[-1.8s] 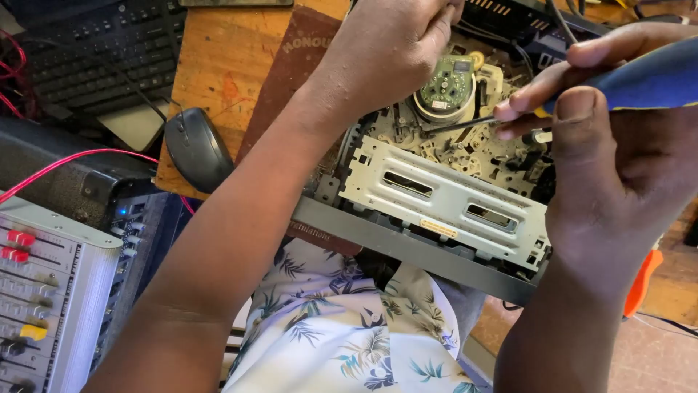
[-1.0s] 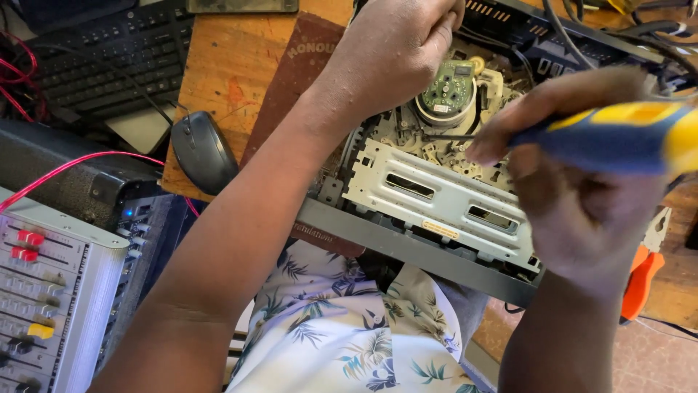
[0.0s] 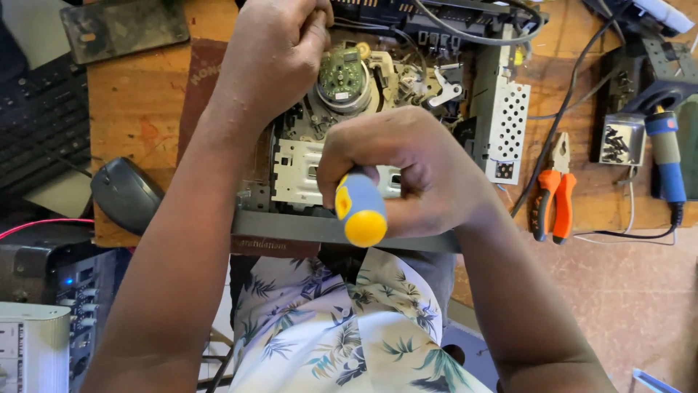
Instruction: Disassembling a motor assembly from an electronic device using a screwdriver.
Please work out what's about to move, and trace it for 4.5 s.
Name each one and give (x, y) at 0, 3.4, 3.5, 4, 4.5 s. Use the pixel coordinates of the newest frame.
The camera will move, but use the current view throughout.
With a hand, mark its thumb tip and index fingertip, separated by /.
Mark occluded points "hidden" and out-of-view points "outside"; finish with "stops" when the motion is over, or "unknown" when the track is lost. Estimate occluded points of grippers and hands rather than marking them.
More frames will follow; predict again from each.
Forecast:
blue and yellow screwdriver: (356, 200) (373, 42) (380, 50) (379, 37) (373, 44)
left hand: (319, 17)/(318, 36) (367, 74)/(368, 90) (349, 82)/(368, 89) (341, 30)/(340, 49) (329, 20)/(326, 30)
right hand: (344, 219)/(330, 206) (337, 65)/(343, 56) (337, 69)/(348, 62) (337, 79)/(348, 60) (332, 77)/(347, 49)

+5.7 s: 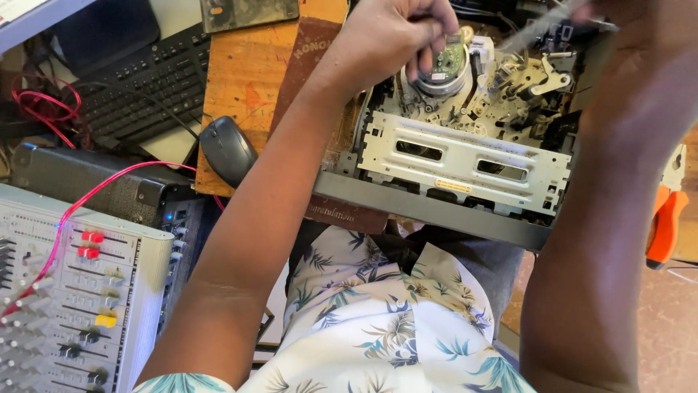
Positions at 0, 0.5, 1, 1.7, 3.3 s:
blue and yellow screwdriver: (562, 13) (508, 38) (484, 50) (493, 45) hidden
left hand: (434, 29)/(452, 36) (387, 45)/(409, 50) (394, 56)/(399, 61) (399, 53)/(394, 44) (422, 29)/(433, 33)
right hand: outside/(584, 8) (491, 48)/(484, 59) (460, 58)/(460, 69) (472, 58)/(460, 59) outside

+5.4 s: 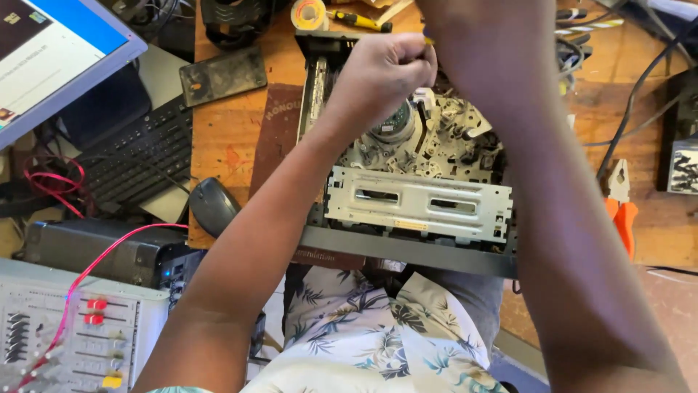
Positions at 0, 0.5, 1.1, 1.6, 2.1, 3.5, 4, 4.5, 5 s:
blue and yellow screwdriver: hidden (430, 45) (450, 9) (452, 42) (450, 36) (431, 37) (436, 32) (493, 7) outside
left hand: (424, 73)/(424, 88) (421, 82)/(417, 99) (423, 86)/(422, 103) (435, 89)/(437, 106) (426, 80)/(426, 100) (396, 52)/(408, 58) (400, 54)/(412, 56) (397, 70)/(415, 71) (396, 86)/(437, 65)

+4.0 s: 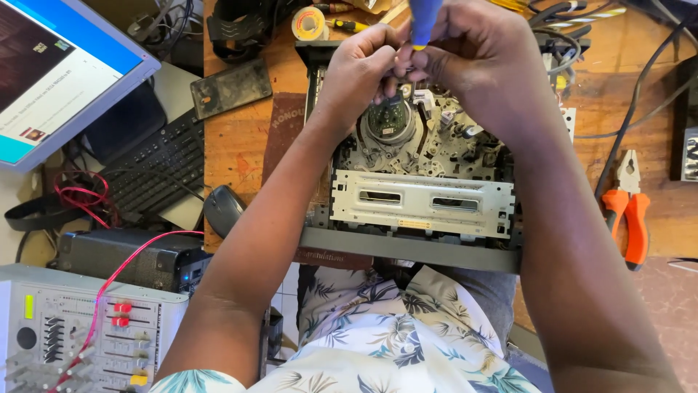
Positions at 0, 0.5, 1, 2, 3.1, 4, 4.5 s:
blue and yellow screwdriver: (421, 35) (473, 8) outside (517, 5) (428, 56) (433, 61) (449, 50)
silver drum motor assembly with green circuit board: (389, 119) (389, 119) (389, 119) (389, 119) (393, 117) (393, 113) (379, 83)
small metal screws: hidden hidden (409, 71) hidden (288, 131) stops
left hand: (393, 57)/(405, 58) (392, 73)/(409, 73) (390, 88)/(429, 65) (261, 95)/(277, 89) (411, 136)/(383, 91) (407, 136)/(384, 108) (392, 105)/(369, 67)
right hand: (401, 58)/(399, 45) outside/(466, 1) outside outside (417, 70)/(416, 53) (425, 77)/(427, 51) (442, 69)/(442, 49)

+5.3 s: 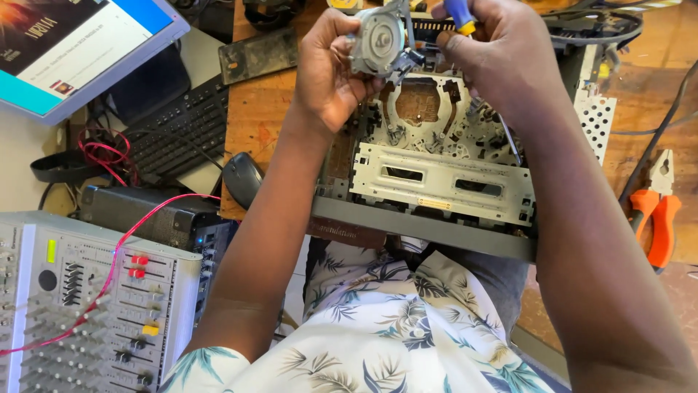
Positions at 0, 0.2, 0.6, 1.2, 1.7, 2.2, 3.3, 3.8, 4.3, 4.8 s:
blue and yellow screwdriver: (468, 31) (466, 33) (450, 47) stops
silver drum motor assembly with green circuit board: (381, 42) (368, 47) (364, 44) (372, 42) (375, 51) (383, 57) (361, 59) (376, 64) (380, 62) (384, 64)
left hand: (356, 28)/(370, 37) (348, 18)/(362, 37) (347, 13)/(366, 31) (351, 12)/(379, 28) (351, 22)/(360, 46) (360, 32)/(358, 53) (334, 22)/(353, 41) (361, 23)/(377, 37) (360, 21)/(371, 45) (365, 25)/(383, 50)
right hand: (441, 39)/(431, 18) (440, 38)/(433, 26) (424, 67)/(422, 50) (423, 62)/(424, 50) (425, 67)/(430, 53) (424, 61)/(429, 53) (418, 66)/(422, 54) (409, 59)/(416, 51) (418, 54)/(422, 52) (421, 60)/(424, 57)

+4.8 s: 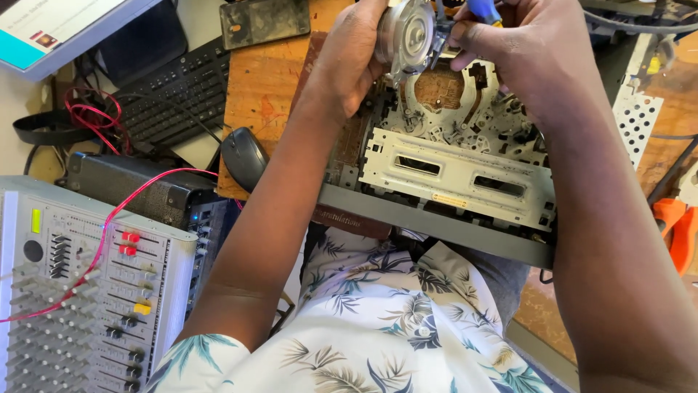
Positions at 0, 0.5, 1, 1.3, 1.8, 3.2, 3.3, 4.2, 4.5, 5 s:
blue and yellow screwdriver: (494, 24) (488, 32) (492, 27) (493, 27) (492, 29) (494, 17) (491, 16) (520, 24) (523, 61) (534, 39)
silver drum motor assembly with green circuit board: (410, 37) (412, 38) (397, 39) (396, 43) (399, 46) (394, 43) (394, 41) (452, 27) (454, 31) (481, 29)
left hand: outside/(409, 20) outside/(419, 27) outside/(397, 15) outside/(406, 14) outside/(416, 3) outside/(397, 10) outside/(396, 6) outside/(440, 10) (431, 33)/(445, 13) (436, 39)/(439, 26)
right hand: (454, 35)/(458, 32) (440, 46)/(451, 31) (448, 43)/(456, 30) (450, 46)/(457, 32) (450, 45)/(456, 32) (457, 19)/(454, 9) (452, 16)/(449, 3) (455, 32)/(479, 10) (468, 12)/(498, 33) (516, 5)/outside

